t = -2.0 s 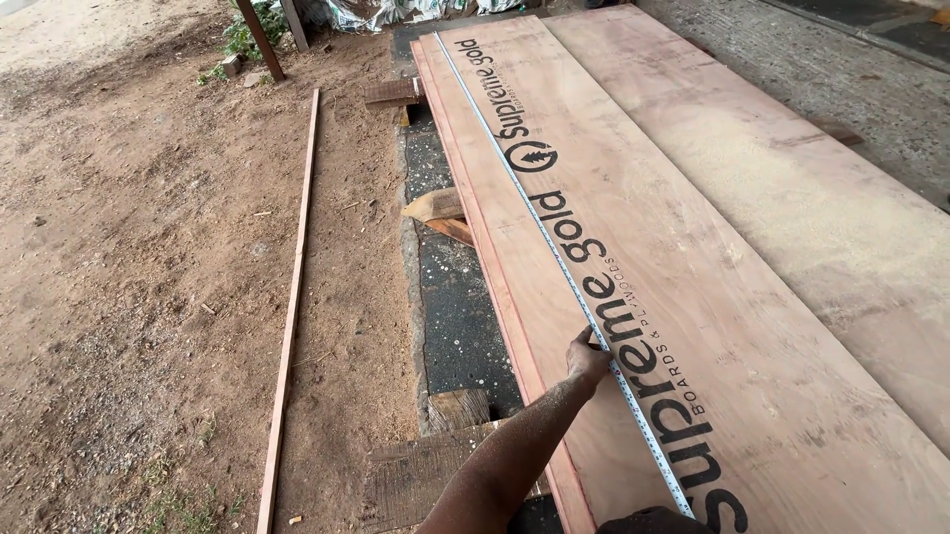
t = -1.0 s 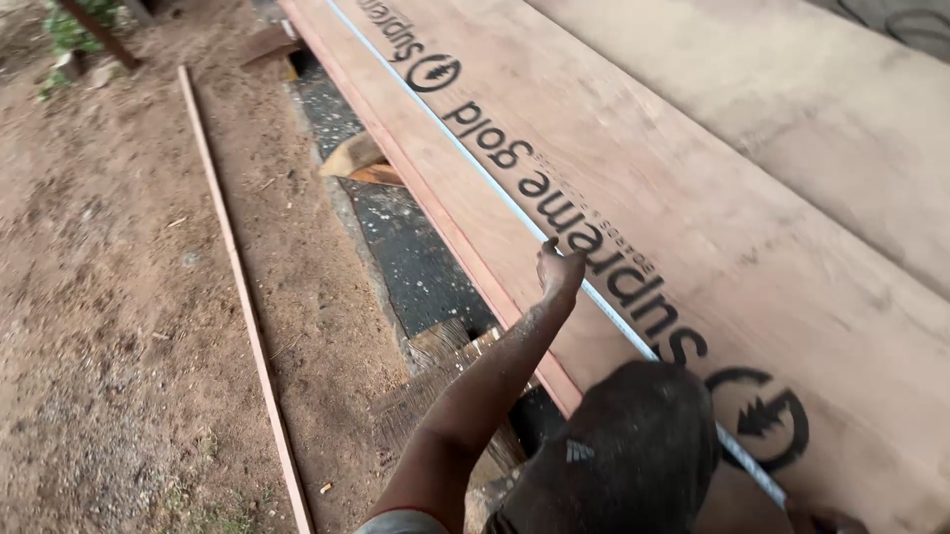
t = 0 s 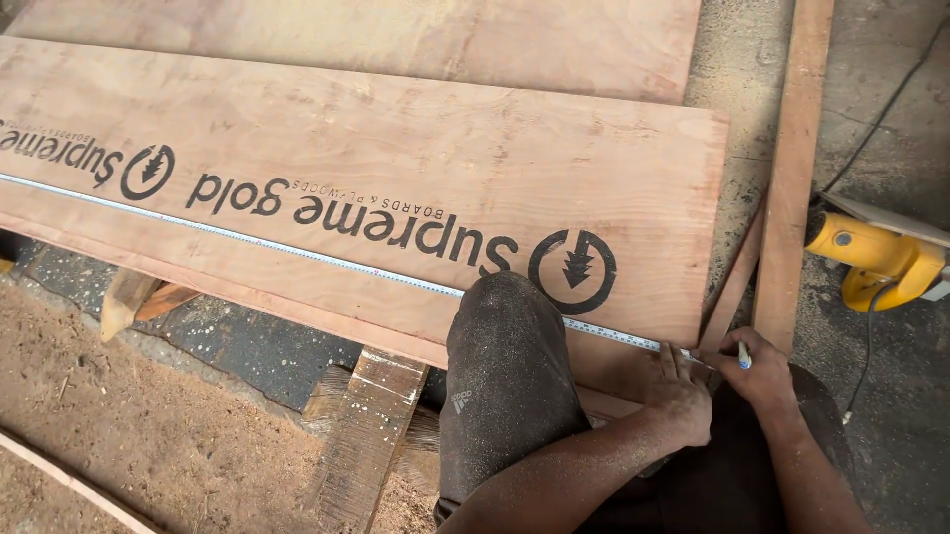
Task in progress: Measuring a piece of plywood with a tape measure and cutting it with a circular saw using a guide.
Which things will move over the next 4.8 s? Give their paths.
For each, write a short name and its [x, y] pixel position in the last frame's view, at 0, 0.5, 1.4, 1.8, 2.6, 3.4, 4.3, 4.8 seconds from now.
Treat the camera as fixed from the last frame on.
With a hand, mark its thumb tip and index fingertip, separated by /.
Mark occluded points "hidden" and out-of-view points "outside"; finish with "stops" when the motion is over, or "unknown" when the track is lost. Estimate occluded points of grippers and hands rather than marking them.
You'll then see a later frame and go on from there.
blue and white tape measure: [695, 357] [698, 366] [695, 365] [703, 369] [707, 353] stops
white pen with blue cap: [744, 356] [731, 353] [731, 352] [736, 354] [730, 352] [723, 355] [739, 355] [733, 352]
left hand: [697, 423]/[689, 371] [693, 428]/[692, 375] [676, 430]/[667, 402] [673, 431]/[663, 402] [682, 432]/[678, 402] [687, 425]/[684, 382] [669, 425]/[676, 390] [668, 424]/[680, 391]
right hand: [701, 357]/[729, 351] [689, 349]/[708, 350] [691, 354]/[697, 353] [699, 357]/[706, 356] [682, 355]/[694, 350] [685, 359]/[695, 357] [693, 366]/[710, 363] [682, 356]/[696, 359]

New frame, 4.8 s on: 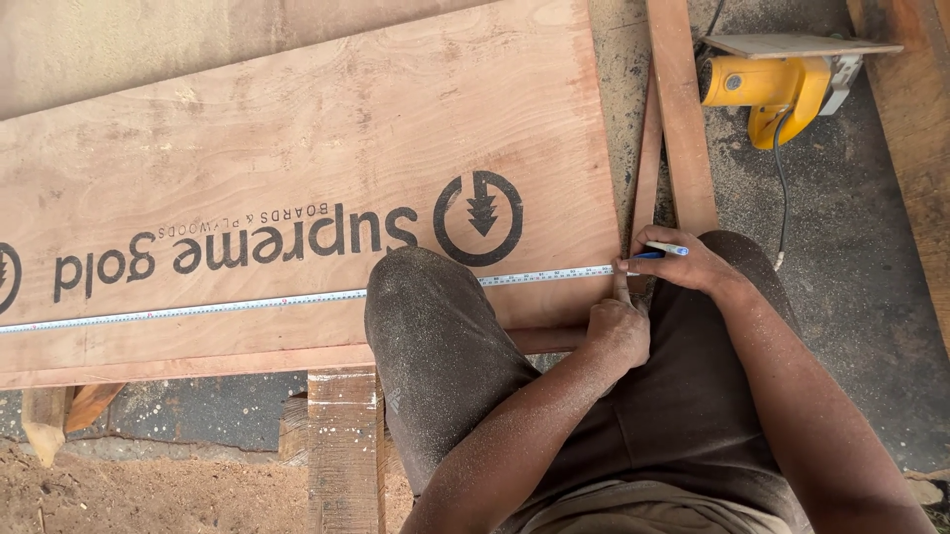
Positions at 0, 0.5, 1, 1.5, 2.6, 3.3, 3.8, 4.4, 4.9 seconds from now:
blue and white tape measure: [647, 257] [634, 269] [646, 267] [640, 266] [627, 265] [638, 265] [639, 264] [635, 265] [642, 262]
white pen with blue cap: [667, 248] [659, 243] [695, 227] [666, 238] [635, 254] [639, 256] [646, 254] stops
left hand: [630, 337]/[633, 300] [630, 333]/[625, 294] [635, 339]/[633, 299] [635, 336]/[633, 293] [637, 339]/[630, 308] [637, 345]/[630, 317] [635, 339]/[632, 309] [633, 341]/[629, 318] [636, 341]/[632, 318]
right hand: [620, 270]/[636, 266] [616, 261]/[627, 256] [659, 213]/[645, 216] [648, 227]/[626, 213] [606, 269]/[604, 262] [615, 260]/[603, 249] [617, 267]/[616, 261] [617, 268]/[614, 261] [617, 255]/[606, 246]

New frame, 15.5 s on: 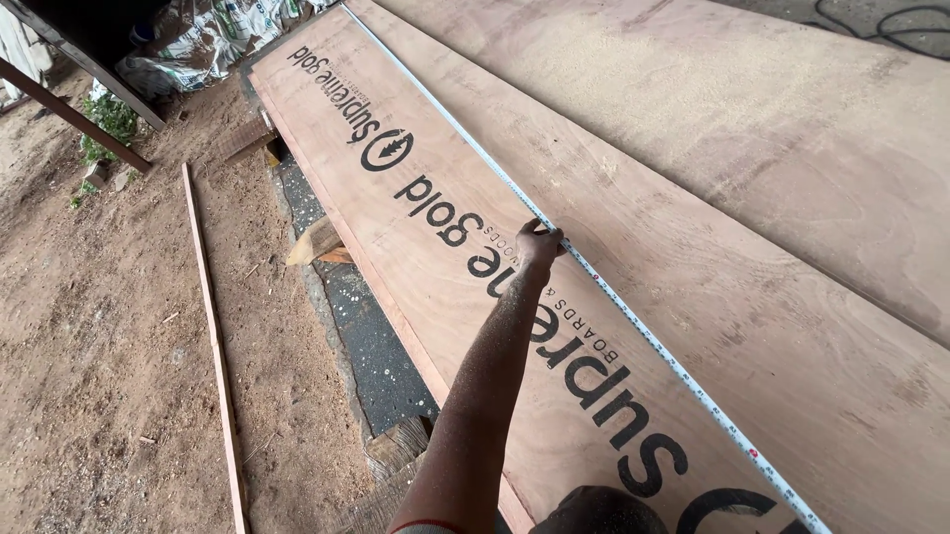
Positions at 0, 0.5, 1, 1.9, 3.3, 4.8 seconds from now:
blue and white tape measure: [557, 237] outside outside outside outside outside
left hand: [560, 230]/[541, 219] [902, 462]/[916, 427] outside outside outside outside

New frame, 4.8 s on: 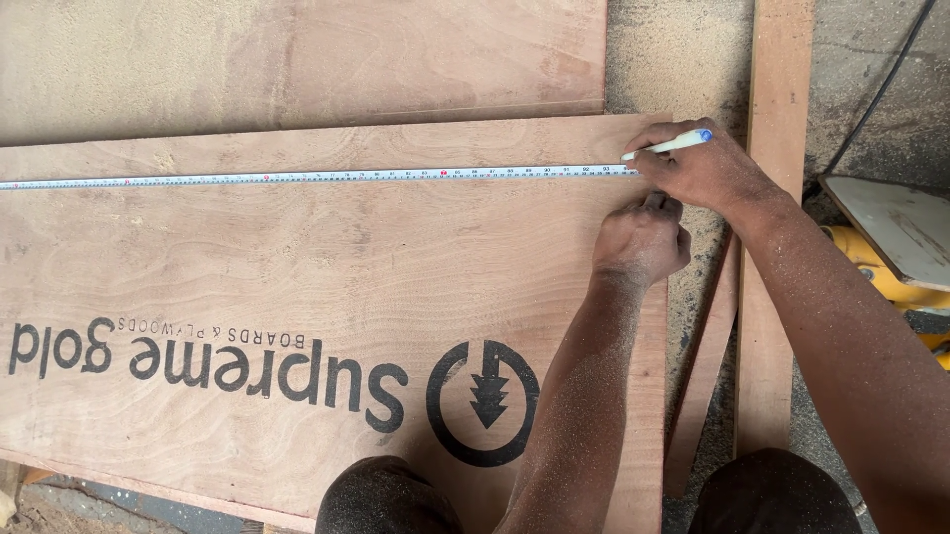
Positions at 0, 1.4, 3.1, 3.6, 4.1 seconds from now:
blue and white tape measure: [635, 169] [703, 164] [380, 435] [374, 450] hidden
white pen with blue cap: [671, 144] [726, 168] hidden hidden hidden
left hand: [674, 229]/[666, 208] [673, 233]/[664, 218] [355, 414]/[361, 396] [358, 428]/[370, 416] [336, 460]/[341, 450]
right hand: [632, 165]/[632, 159] [670, 171]/[699, 158] unknown

